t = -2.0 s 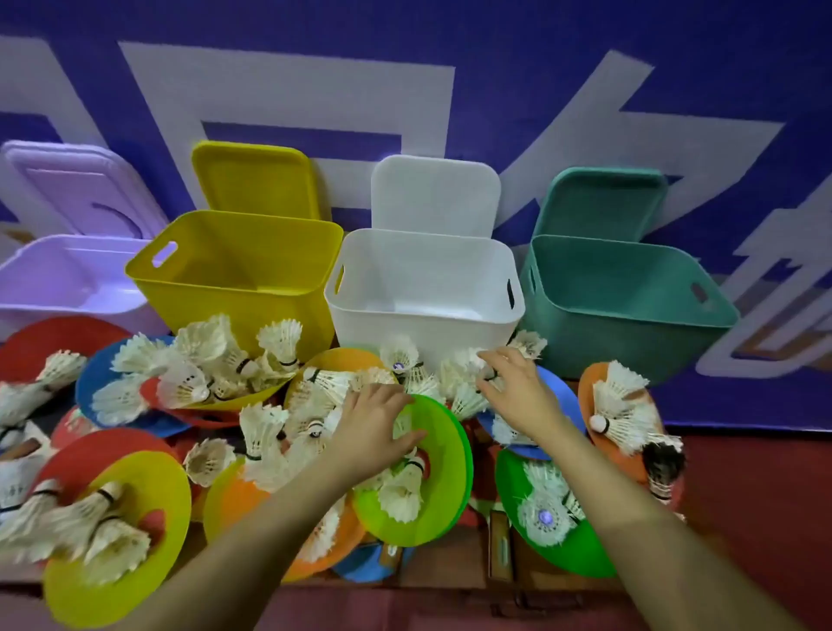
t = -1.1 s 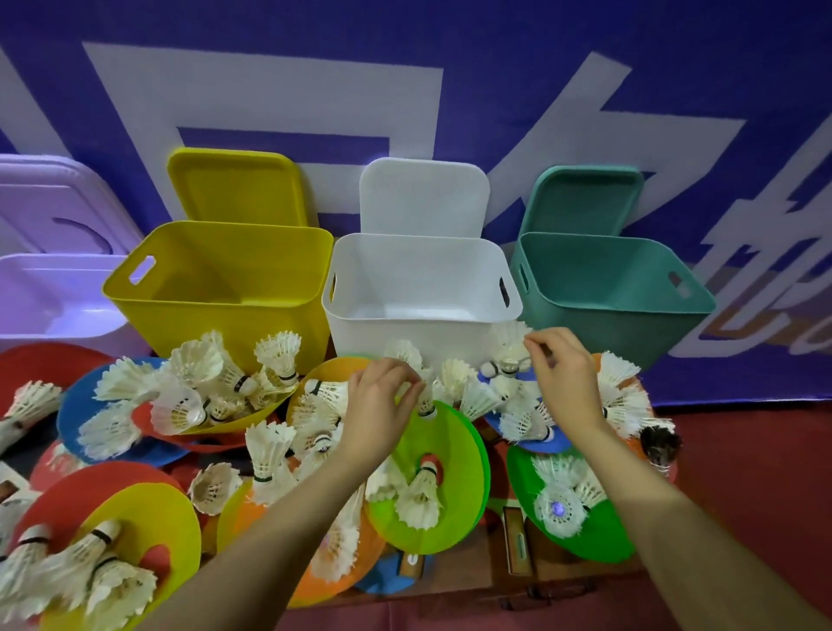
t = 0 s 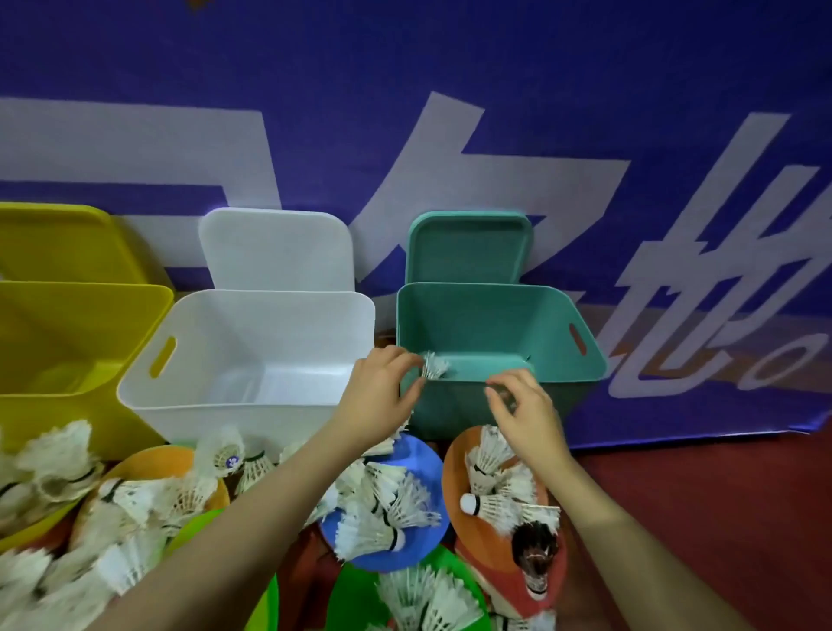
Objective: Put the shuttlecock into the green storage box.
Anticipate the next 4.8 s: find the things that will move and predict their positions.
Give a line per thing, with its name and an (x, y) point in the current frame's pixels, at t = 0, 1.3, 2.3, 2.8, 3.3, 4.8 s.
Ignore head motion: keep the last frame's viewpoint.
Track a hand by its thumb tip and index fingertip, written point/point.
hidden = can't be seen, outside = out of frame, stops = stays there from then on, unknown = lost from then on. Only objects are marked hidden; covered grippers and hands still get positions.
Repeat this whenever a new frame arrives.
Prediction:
white shuttlecock: (412, 505) (421, 495) (451, 311) (454, 368) hidden hidden
white shuttlecock: (491, 449) (476, 450) (506, 300) hidden hidden hidden
white shuttlecock: (517, 484) (517, 484) (517, 484) (517, 484) (482, 469) (450, 365)
left hand: (421, 378)/(420, 366) (424, 519)/(423, 470) (449, 325)/(436, 287) (474, 435)/(470, 408) (485, 484)/(481, 463) (460, 364)/(454, 342)
right hand: (488, 388)/(485, 383) (484, 453)/(478, 452) (507, 329)/(500, 307) (515, 444)/(515, 426) (512, 562)/(517, 507) (514, 385)/(519, 366)

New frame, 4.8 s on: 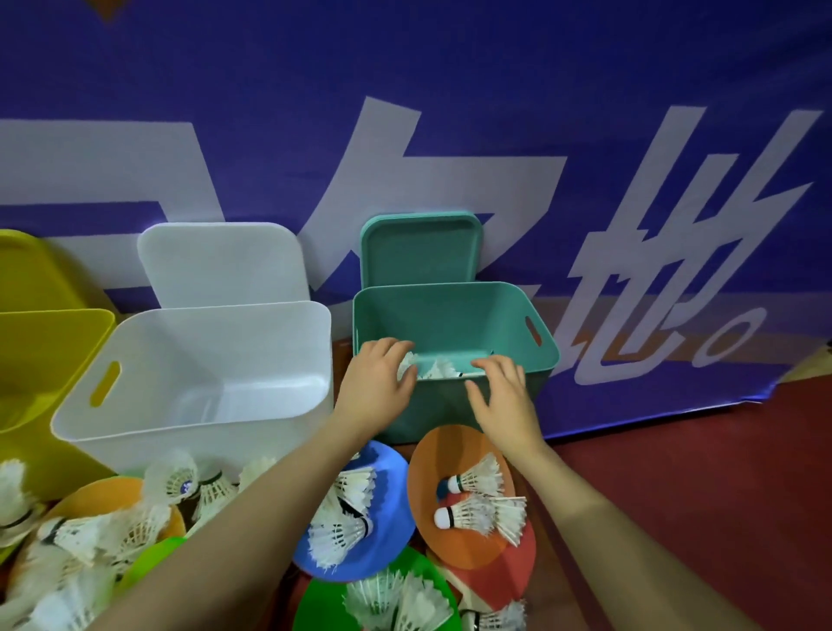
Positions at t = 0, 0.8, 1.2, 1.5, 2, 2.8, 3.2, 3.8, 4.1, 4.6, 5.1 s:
white shuttlecock: (465, 515) (465, 515) (472, 516) (468, 498) (445, 344) hidden hidden hidden hidden hidden hidden
white shuttlecock: (476, 477) (476, 477) (479, 477) (496, 468) (503, 350) hidden hidden hidden hidden hidden hidden
white shuttlecock: (508, 517) (508, 517) (508, 517) (508, 517) (508, 517) (508, 517) (512, 516) (504, 517) (514, 502) (497, 350) (477, 360)
white shuttlecock: (501, 617) (501, 617) (501, 617) (501, 617) (501, 617) (501, 617) (501, 617) outside (510, 600) (460, 373) hidden
left hand: (413, 364)/(408, 343) (489, 519)/(472, 478) (488, 517)/(476, 485) (489, 510)/(475, 484) (457, 360)/(444, 329) (464, 415)/(449, 375) (517, 551)/(497, 517) (519, 626)/(513, 619) (508, 578)/(497, 570) (454, 354)/(442, 350) (413, 336)/(401, 311)
right hand: (469, 380)/(474, 361) (491, 487)/(494, 440) (485, 490)/(486, 456) (501, 480)/(505, 451) (509, 362)/(519, 338) (517, 427)/(516, 398) (512, 530)/(513, 477) (513, 537)/(507, 503) (524, 524)/(519, 491) (502, 371)/(502, 342) (474, 346)/(478, 321)

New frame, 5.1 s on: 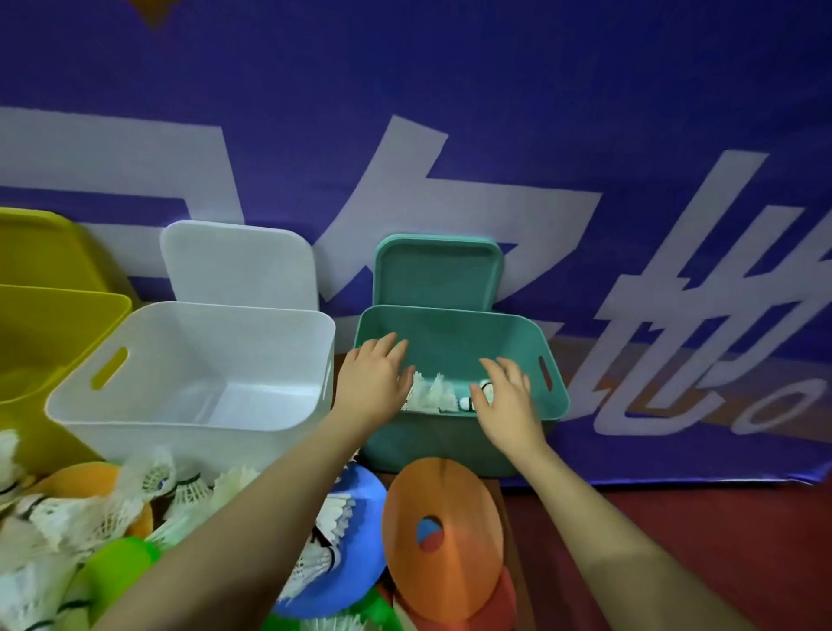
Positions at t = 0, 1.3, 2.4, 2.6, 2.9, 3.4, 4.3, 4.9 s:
white shuttlecock: (334, 517) (329, 508) (422, 373) (460, 344) hidden hidden hidden hidden
white shuttlecock: hidden (294, 513) (381, 360) (409, 330) hidden hidden hidden hidden
white shuttlecock: (309, 567) (309, 567) (309, 567) (309, 567) (309, 567) (309, 567) (283, 521) (399, 376)
white shuttlecock: hidden hidden hidden hidden hidden hidden (226, 541) (327, 373)
left hand: (410, 364)/(402, 336) (290, 537)/(278, 524) (368, 383)/(368, 381) (402, 342)/(397, 347) (390, 370)/(394, 347) (325, 420)/(331, 399) (229, 560)/(215, 550) (314, 393)/(302, 399)
right hand: (474, 383)/(483, 357) (320, 518)/(336, 479) (419, 389)/(435, 367) (457, 358)/(477, 339) (459, 367)/(478, 346) (411, 420)/(410, 405) (290, 524)/(293, 528) (405, 393)/(408, 399)

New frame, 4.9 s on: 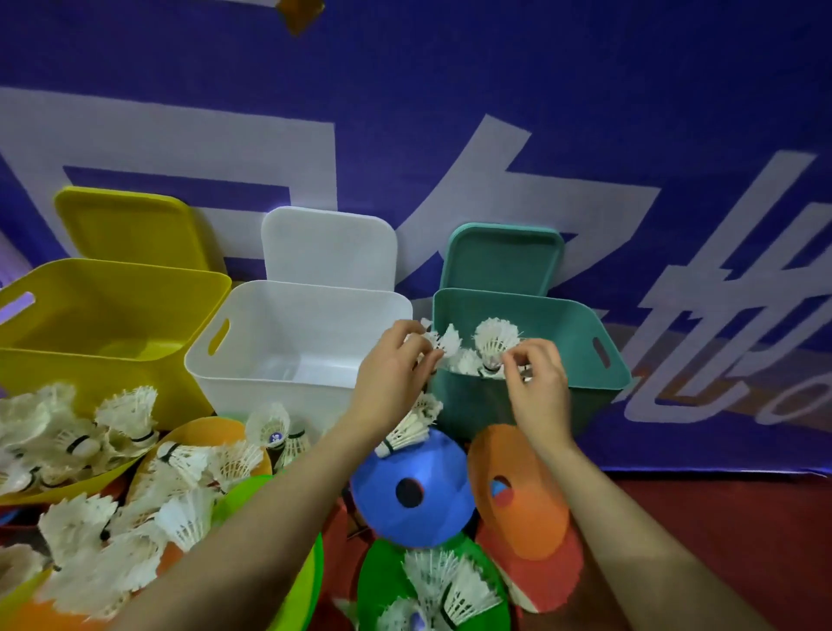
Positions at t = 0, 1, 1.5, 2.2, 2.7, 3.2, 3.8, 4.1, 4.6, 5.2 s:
white shuttlecock: (404, 433) (417, 429) (414, 443) (452, 366) (467, 356) hidden hidden hidden hidden hidden
white shuttlecock: (426, 407) (426, 407) (422, 410) (495, 350) (511, 361) hidden hidden hidden hidden hidden
white shuttlecock with purple light: (403, 617) (403, 617) (403, 617) (403, 617) (403, 617) (403, 617) outside outside (462, 490) hidden
white shuttlecock: (467, 595) (467, 595) (467, 595) (467, 595) (467, 595) (467, 595) (463, 589) (477, 579) (520, 430) (514, 362)
left hand: (437, 351)/(423, 357) (425, 437)/(421, 401) (425, 441)/(410, 419) (457, 385)/(436, 364) (471, 359)/(457, 322) (446, 468)/(441, 426) outside/(420, 572) outside/(413, 616) (481, 505)/(457, 474) (472, 358)/(465, 319)
right hand: (506, 356)/(508, 361) (453, 423)/(448, 400) (449, 418)/(438, 407) (514, 366)/(508, 366) (534, 353)/(532, 331) (485, 476)/(480, 464) (482, 597)/(472, 558) (506, 595)/(494, 556) (556, 450)/(548, 421) (526, 356)/(527, 339)

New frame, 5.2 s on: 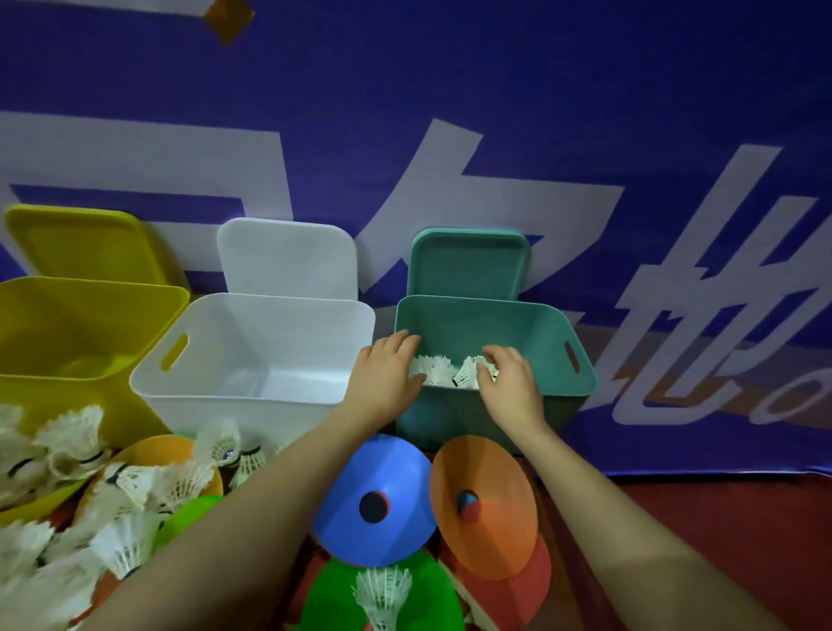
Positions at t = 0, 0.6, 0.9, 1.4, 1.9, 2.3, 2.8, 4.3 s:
white shuttlecock: (382, 596) (382, 596) (380, 603) (345, 581) (273, 531) (318, 465) (464, 335) hidden
white shuttlecock: (125, 546) (125, 546) (125, 546) (141, 544) (142, 528) (198, 464) (407, 308) hidden
white shuttlecock with purple light: (218, 444) (218, 444) (218, 444) (218, 444) (218, 444) (218, 444) (218, 444) (247, 443)
white shuttlecock: (295, 466) (295, 466) (295, 466) (295, 466) (295, 466) (295, 466) hidden (316, 470)
left hand: (423, 369)/(418, 328) (333, 507)/(321, 470) (244, 569)/(229, 527) (162, 558)/(126, 499) (152, 584)/(123, 507) (213, 494)/(194, 431) (423, 337)/(403, 285) (212, 468)/(218, 449)
right hand: (482, 364)/(485, 347) (394, 525)/(398, 512) (370, 611)/(374, 581) (330, 568)/(330, 571) (241, 532)/(254, 515) (302, 464)/(308, 442) (476, 314)/(472, 302) (294, 472)/(297, 466)

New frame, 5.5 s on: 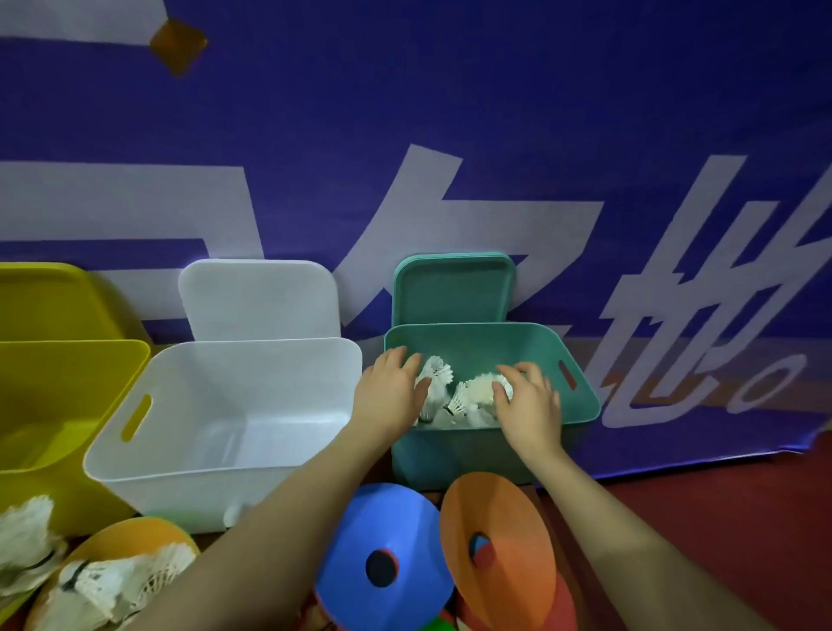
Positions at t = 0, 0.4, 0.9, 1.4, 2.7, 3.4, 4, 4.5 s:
white shuttlecock: (159, 572) (159, 572) (159, 572) (147, 588) (202, 501) (470, 389) hidden hidden
white shuttlecock: hidden hidden hidden outside (112, 549) (407, 399) hidden hidden
left hand: (425, 375)/(416, 356) (373, 424)/(369, 408) (133, 560)/(148, 518) outside/(76, 586) (92, 521)/(100, 522) (397, 369)/(392, 345) (257, 472)/(257, 427) outside
right hand: (499, 383)/(502, 365) (444, 413)/(440, 391) (243, 530)/(239, 508) (126, 614)/(150, 569) (199, 517)/(214, 510) (476, 384)/(472, 365) (330, 462)/(321, 446) (76, 627)/(111, 559)

